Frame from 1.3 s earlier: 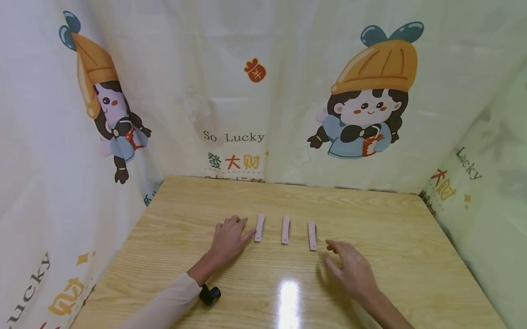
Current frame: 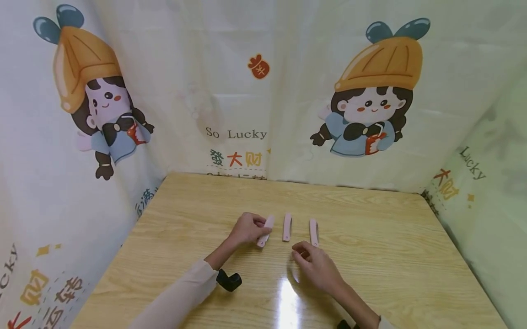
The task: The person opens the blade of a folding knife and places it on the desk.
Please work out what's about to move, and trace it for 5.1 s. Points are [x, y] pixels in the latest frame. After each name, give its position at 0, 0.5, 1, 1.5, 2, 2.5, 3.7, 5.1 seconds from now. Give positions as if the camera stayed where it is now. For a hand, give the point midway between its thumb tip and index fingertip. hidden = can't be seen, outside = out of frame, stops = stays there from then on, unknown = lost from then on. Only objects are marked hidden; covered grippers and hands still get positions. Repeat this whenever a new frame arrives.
pink folding knife: [266, 232] [280, 247] [282, 255] [281, 254] [282, 255] [288, 260] [289, 267] [283, 255]
left hand: [268, 230] [283, 247] [285, 252] [282, 249] [282, 251] [287, 257] [279, 269] [271, 262]
right hand: [291, 254] [287, 245] [286, 253] [289, 253] [288, 253] [295, 252] [303, 251] [306, 247]

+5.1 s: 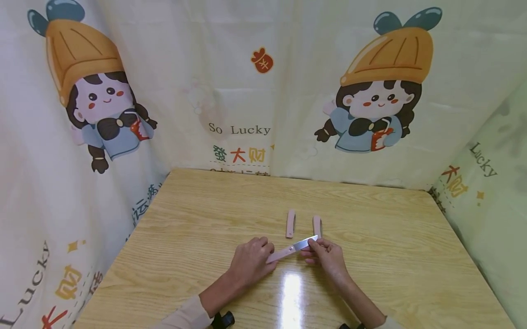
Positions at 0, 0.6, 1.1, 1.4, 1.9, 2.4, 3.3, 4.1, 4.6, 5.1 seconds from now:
pink folding knife: [286, 252] [282, 239] [270, 214] [266, 212] stops
pink folding knife: [291, 224] [291, 224] [291, 224] [291, 224] [291, 224] [291, 224] [291, 224] [290, 225] [290, 230] [299, 244]
left hand: [274, 259] [272, 248] [267, 232] [265, 227] [264, 227] [263, 226] [287, 208] [292, 219] [292, 221] [302, 233]

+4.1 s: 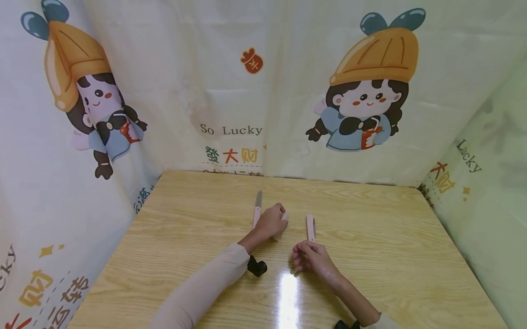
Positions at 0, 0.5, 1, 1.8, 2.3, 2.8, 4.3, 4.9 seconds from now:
pink folding knife: [282, 225] [283, 230] [291, 244] [288, 248] [286, 251] [288, 258] [285, 251] [284, 248]
left hand: [285, 218] [285, 221] [294, 232] [288, 236] [287, 235] [287, 247] [275, 256] [275, 255]
right hand: [295, 251] [295, 249] [295, 245] [296, 249] [294, 247] [293, 248] [305, 241] [307, 239]

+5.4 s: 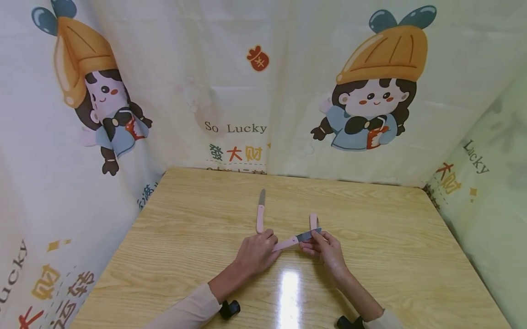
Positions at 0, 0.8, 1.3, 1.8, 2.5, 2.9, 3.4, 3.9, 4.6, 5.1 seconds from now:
pink folding knife: [289, 242] [286, 213] stops
pink folding knife: [314, 221] [314, 221] [314, 221] [314, 221] [314, 221] [314, 221] [313, 227] [313, 229] [308, 233] [297, 241]
left hand: [278, 250] [283, 230] [286, 227] [283, 227] [280, 215] [275, 211] [275, 223] [277, 235] [285, 237] [295, 238]
right hand: [312, 236] [308, 241] [308, 243] [306, 245] [309, 244] [316, 232] [318, 222] [313, 227] [308, 232] [295, 242]

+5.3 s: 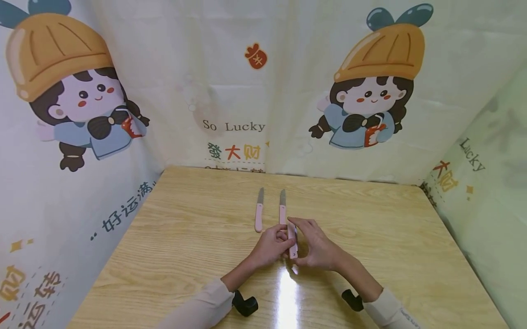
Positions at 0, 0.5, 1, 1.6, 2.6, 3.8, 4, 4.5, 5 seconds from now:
pink folding knife: [293, 241] [291, 242] [292, 245] [290, 245] [291, 252] [295, 255] [294, 252] [291, 246] [291, 243]
left hand: [294, 236] [292, 238] [293, 241] [290, 242] [290, 242] [286, 254] stops
right hand: [291, 242] [297, 232] [296, 239] [298, 240] [298, 242] [307, 236] [310, 235] [312, 234] [313, 231]

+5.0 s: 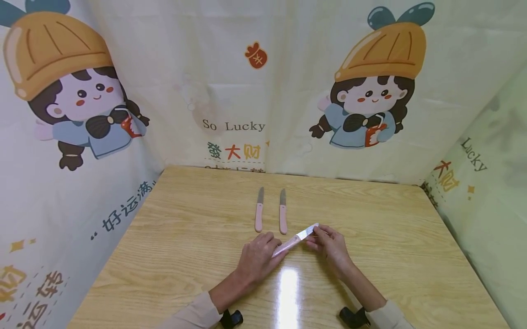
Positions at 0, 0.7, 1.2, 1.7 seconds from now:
pink folding knife: [291, 243] [298, 237] [304, 228] [306, 218]
left hand: [284, 252] [293, 250] [293, 258] [293, 263]
right hand: [313, 231] [301, 235] [306, 223] [306, 214]

